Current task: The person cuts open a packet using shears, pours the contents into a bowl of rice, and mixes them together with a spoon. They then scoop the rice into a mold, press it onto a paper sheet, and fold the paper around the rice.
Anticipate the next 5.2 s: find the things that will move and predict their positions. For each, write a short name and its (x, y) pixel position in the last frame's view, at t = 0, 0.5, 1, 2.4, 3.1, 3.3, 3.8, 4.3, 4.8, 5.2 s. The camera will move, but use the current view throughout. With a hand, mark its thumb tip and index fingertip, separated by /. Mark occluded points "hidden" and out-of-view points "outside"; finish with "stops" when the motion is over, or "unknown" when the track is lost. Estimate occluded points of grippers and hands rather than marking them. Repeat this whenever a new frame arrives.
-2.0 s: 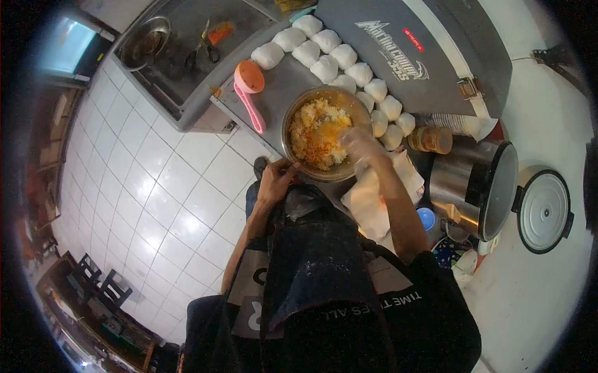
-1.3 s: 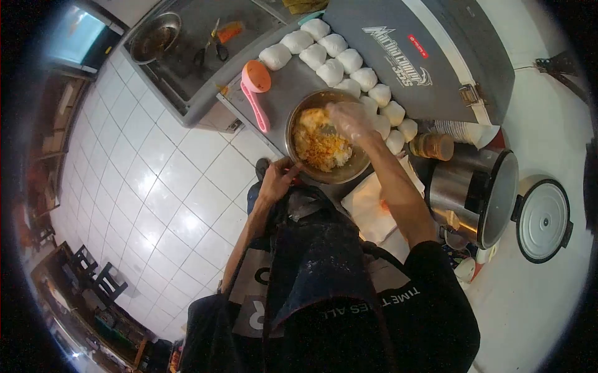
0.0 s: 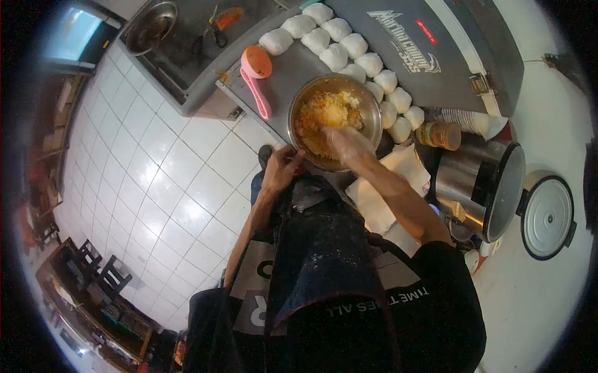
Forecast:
yellow spoon with clear handle: (318, 144) (316, 143) (309, 139) (330, 140) (338, 133) (344, 125) (347, 118) (334, 107) (322, 122) (357, 126)
right hand: (333, 139)/(333, 139) (332, 146)/(332, 148) (323, 139)/(323, 139) (353, 148)/(360, 151) (345, 148)/(346, 145) (354, 137)/(352, 136) (348, 127)/(350, 127) (344, 116)/(348, 121) (336, 128)/(341, 132) (376, 130)/(378, 130)

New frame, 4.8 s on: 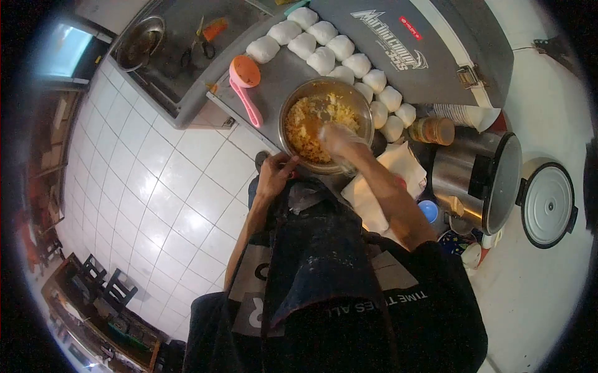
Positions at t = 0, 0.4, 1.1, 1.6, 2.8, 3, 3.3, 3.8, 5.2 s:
yellow spoon with clear handle: (313, 127) (348, 127) (337, 123) (333, 133) (292, 125) (299, 140) (305, 113) (300, 142) (320, 112)
right hand: (327, 132)/(332, 135) (367, 130)/(369, 130) (358, 139)/(352, 141) (349, 140)/(348, 140) (311, 121)/(320, 124) (315, 149)/(317, 144) (320, 128)/(320, 128) (315, 142)/(315, 143) (332, 128)/(334, 128)

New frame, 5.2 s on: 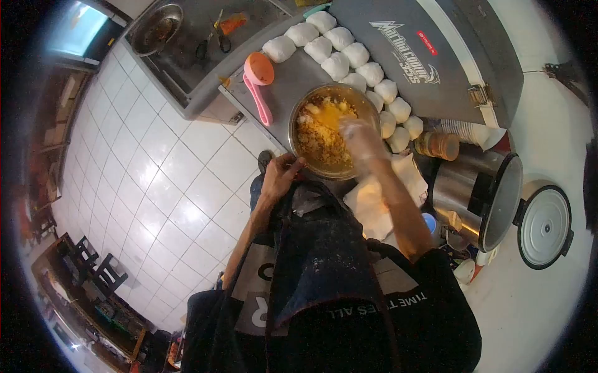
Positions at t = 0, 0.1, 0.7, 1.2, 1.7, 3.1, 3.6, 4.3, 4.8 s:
yellow spoon with clear handle: (331, 117) (323, 130) (320, 115) (303, 132) (316, 143) (333, 146) (352, 128) (339, 100) (358, 112)
seasoned yellow rice: (325, 133) (327, 126) (321, 127) (332, 118) (328, 123) (330, 126) (329, 127) (329, 139) (332, 133)
right hand: (341, 133)/(342, 134) (338, 144)/(338, 142) (330, 125)/(334, 125) (321, 138)/(325, 138) (333, 142)/(334, 145) (350, 155)/(353, 156) (370, 133)/(367, 133) (354, 113)/(355, 110) (376, 119)/(376, 119)

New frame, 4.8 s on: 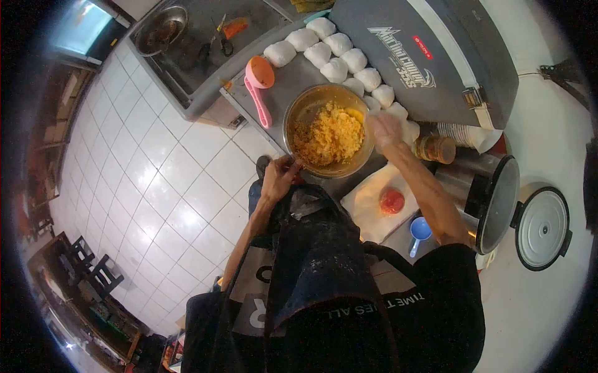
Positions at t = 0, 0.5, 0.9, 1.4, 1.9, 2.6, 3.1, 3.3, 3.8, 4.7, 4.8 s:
yellow spoon with clear handle: (355, 116) (312, 141) (344, 128) (339, 122) (330, 142) (325, 125) (307, 144) (307, 136) (361, 121) (343, 123) (339, 115)
right hand: (373, 122)/(373, 123) (335, 156)/(332, 160) (351, 140)/(350, 135) (348, 133)/(351, 134) (344, 139)/(352, 142) (342, 138)/(341, 135) (325, 151)/(329, 152) (321, 143)/(324, 148) (375, 126)/(377, 126) (360, 133)/(357, 134) (349, 129)/(349, 126)

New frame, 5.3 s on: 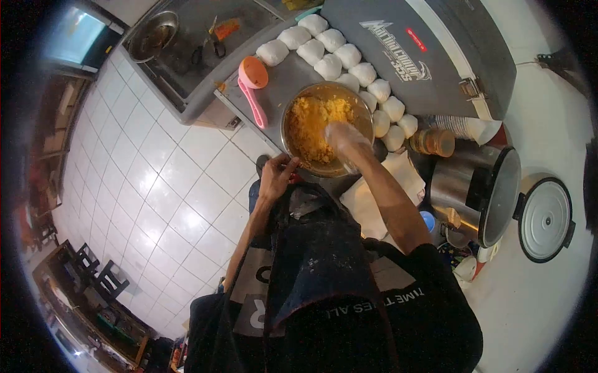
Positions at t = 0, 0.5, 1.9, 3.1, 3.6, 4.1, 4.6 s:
yellow spoon with clear handle: (316, 125) (335, 122) (339, 128) (341, 132) (326, 107) (345, 123) (334, 109)
seasoned yellow rice: (319, 125) (319, 130) (321, 128) (322, 138) (316, 141) (323, 144) (317, 145)
right hand: (332, 126)/(337, 130) (342, 127)/(346, 130) (360, 140)/(353, 141) (348, 138)/(345, 140) (338, 119)/(340, 120) (354, 134)/(357, 130) (338, 132)/(344, 133)

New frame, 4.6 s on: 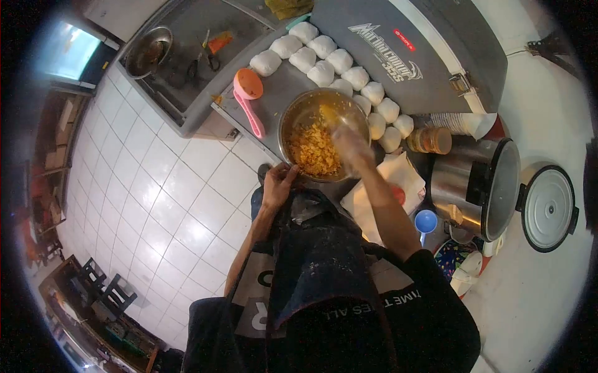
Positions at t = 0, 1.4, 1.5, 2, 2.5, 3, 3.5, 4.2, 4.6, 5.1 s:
yellow spoon with clear handle: (329, 115) (309, 107) (302, 127) (351, 129) (333, 151) (314, 144) (347, 137) (357, 140) (319, 148) (329, 141)
orange rice mold with pink handle: (248, 90) (248, 90) (248, 90) (248, 89) (266, 111) (264, 114) (303, 133) (301, 127) (288, 122) (283, 120)
seasoned yellow rice: (315, 151) (314, 151) (310, 151) (314, 152) (314, 151) (309, 145) (326, 147) (318, 152) (309, 154) (314, 151)
left hand: (297, 163)/(299, 170) (296, 165)/(297, 169) (296, 164)/(297, 168) (251, 108)/(234, 106) (269, 131)/(261, 130) (268, 135)/(259, 133) (291, 154)/(284, 134) (292, 148)/(285, 137) (285, 142)/(279, 131) (276, 142)/(271, 129)
right hand: (334, 137)/(340, 138) (314, 121)/(318, 127) (311, 128)/(316, 129) (360, 148)/(363, 145) (350, 154)/(352, 152) (340, 142)/(332, 141) (362, 147)/(362, 145) (366, 148)/(368, 146) (331, 150)/(331, 152) (352, 157)/(347, 151)

